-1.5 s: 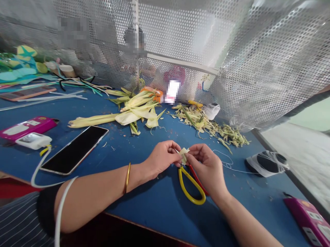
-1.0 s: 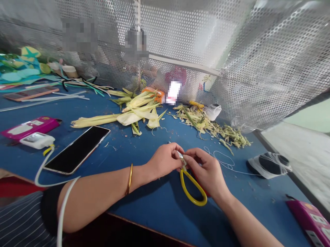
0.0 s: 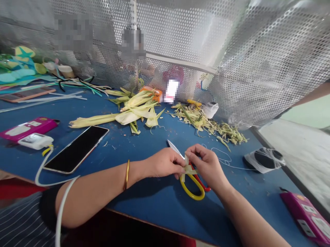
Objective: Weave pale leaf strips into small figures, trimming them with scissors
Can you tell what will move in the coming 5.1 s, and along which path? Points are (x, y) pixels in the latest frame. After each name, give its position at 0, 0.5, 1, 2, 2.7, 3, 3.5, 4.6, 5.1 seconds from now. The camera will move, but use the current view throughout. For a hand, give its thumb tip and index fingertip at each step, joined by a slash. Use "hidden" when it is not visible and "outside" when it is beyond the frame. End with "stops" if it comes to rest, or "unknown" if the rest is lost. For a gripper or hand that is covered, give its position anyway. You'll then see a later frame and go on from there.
small knotted leaf-strip figure: (188, 169) (187, 165) (182, 151) (179, 146) (180, 148) (180, 147) (178, 149) (181, 156) (185, 161)
left hand: (182, 172)/(182, 179) (192, 174)/(185, 179) (188, 157)/(185, 161) (187, 151)/(183, 153) (184, 148)/(183, 146) (182, 143)/(182, 143) (189, 152)/(182, 155) (191, 166)/(187, 168) (191, 168)/(182, 175)
right hand: (186, 151)/(188, 158) (184, 151)/(184, 158) (188, 147)/(189, 155) (184, 158)/(177, 155) (181, 168)/(172, 168) (188, 149)/(188, 151) (181, 153)/(184, 163) (181, 152)/(181, 153) (184, 149)/(184, 154)

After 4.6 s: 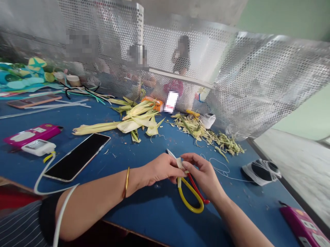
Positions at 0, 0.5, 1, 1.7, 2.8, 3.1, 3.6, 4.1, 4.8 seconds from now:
small knotted leaf-strip figure: (180, 165) (185, 171) (177, 159) (177, 158) (176, 147) (176, 147) (177, 151) (177, 152) (181, 161)
left hand: (191, 177)/(187, 178) (190, 178)/(181, 185) (187, 153)/(181, 163) (183, 156)/(181, 160) (179, 149)/(179, 147) (179, 152)/(179, 148) (181, 151)/(180, 150) (179, 154)/(179, 154) (185, 158)/(181, 167)
right hand: (181, 162)/(181, 163) (184, 159)/(184, 164) (182, 150)/(182, 156) (188, 142)/(186, 148) (183, 150)/(184, 159) (174, 156)/(176, 166) (184, 148)/(182, 154) (183, 152)/(182, 158) (190, 147)/(188, 145)

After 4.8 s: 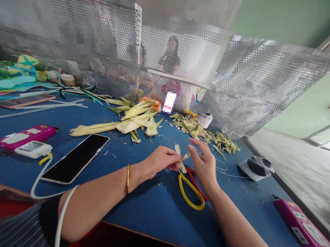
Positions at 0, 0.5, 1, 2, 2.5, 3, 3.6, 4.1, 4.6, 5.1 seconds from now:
small knotted leaf-strip figure: (181, 159) (175, 147) (179, 147) (178, 150) (178, 149) (174, 164) (171, 160) (168, 158) stops
pale corn husk leaf: (148, 124) (148, 124) (148, 124) (148, 124) (148, 124) (148, 124) (149, 125) (180, 133) (176, 137) (176, 138)
left hand: (186, 156)/(182, 165) (180, 148)/(176, 152) (181, 147)/(181, 151) (180, 152)/(181, 152) (176, 152)/(180, 151) (185, 158)/(175, 163) (174, 146)/(172, 153) (153, 125)/(157, 125) (143, 121)/(144, 121) (149, 132)/(150, 132)
right hand: (191, 146)/(188, 144) (183, 149)/(178, 154) (182, 153)/(179, 157) (183, 152)/(178, 155) (187, 152)/(184, 148) (166, 124)/(165, 123) (150, 121)/(151, 119) (183, 138)/(186, 147) (180, 142)/(183, 150) (180, 142)/(182, 150)

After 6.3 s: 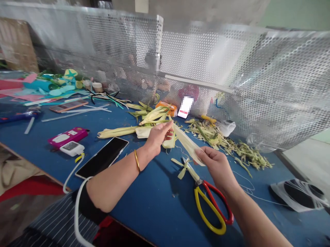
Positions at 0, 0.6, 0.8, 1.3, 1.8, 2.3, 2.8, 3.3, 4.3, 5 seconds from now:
pale corn husk leaf: (187, 144) (184, 140) (185, 141) (184, 140) (185, 144) (183, 143) (184, 143) (184, 143) (189, 145) (186, 153)
left hand: (175, 122)/(174, 129) (185, 138)/(184, 141) (186, 139)/(185, 142) (190, 146)/(189, 148) (191, 154)/(189, 157) (190, 153)/(188, 155) (192, 154)/(190, 156) (191, 156)/(187, 158) (196, 147)/(192, 148) (195, 150)/(189, 151)
right hand: (195, 149)/(197, 160) (200, 145)/(197, 153) (192, 150)/(191, 156) (192, 150)/(194, 156) (202, 146)/(203, 152) (227, 142)/(228, 143) (197, 154)/(198, 160) (242, 138)/(241, 144) (196, 149)/(196, 155) (226, 141)/(227, 142)

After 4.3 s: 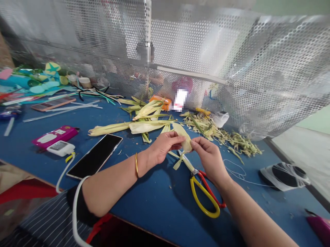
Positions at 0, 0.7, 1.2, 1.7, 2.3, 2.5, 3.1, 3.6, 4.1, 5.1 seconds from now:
pale corn husk leaf: (183, 137) (180, 145) (166, 131) (178, 134) (184, 136) (185, 135) (183, 131) (176, 132) (169, 129) (182, 131)
scissors with yellow and red handles: (202, 187) (202, 187) (202, 187) (202, 187) (202, 187) (202, 187) (202, 187) (202, 187) (202, 187) (219, 181)
left hand: (190, 139)/(186, 140) (189, 142)/(183, 144) (169, 119)/(168, 120) (187, 135)/(184, 135) (178, 127)/(176, 129) (175, 125)/(173, 129) (167, 118)/(165, 122) (188, 135)/(185, 138) (179, 127)/(178, 131) (181, 134)/(178, 139)
right hand: (190, 140)/(190, 147) (219, 131)/(220, 132) (250, 133)/(249, 135) (200, 137)/(201, 134) (191, 141)/(192, 150) (194, 140)/(196, 148) (201, 138)/(202, 145) (186, 144)/(186, 149) (188, 143)/(194, 153) (216, 186)/(209, 171)

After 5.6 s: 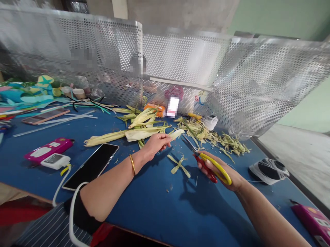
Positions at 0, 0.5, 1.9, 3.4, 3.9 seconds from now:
pale corn husk leaf: (175, 135) (179, 144) (167, 138) (174, 142) (174, 141)
scissors with yellow and red handles: (206, 161) (205, 164) (202, 169) (204, 166) (206, 159)
left hand: (175, 138)/(172, 144) (179, 147)/(178, 151) (171, 137)/(172, 137) (177, 143)/(174, 146) (175, 143)/(173, 146)
right hand: (205, 161)/(196, 157) (194, 161)/(192, 159) (203, 129)/(203, 123) (209, 172)/(203, 160) (198, 159)/(197, 151)

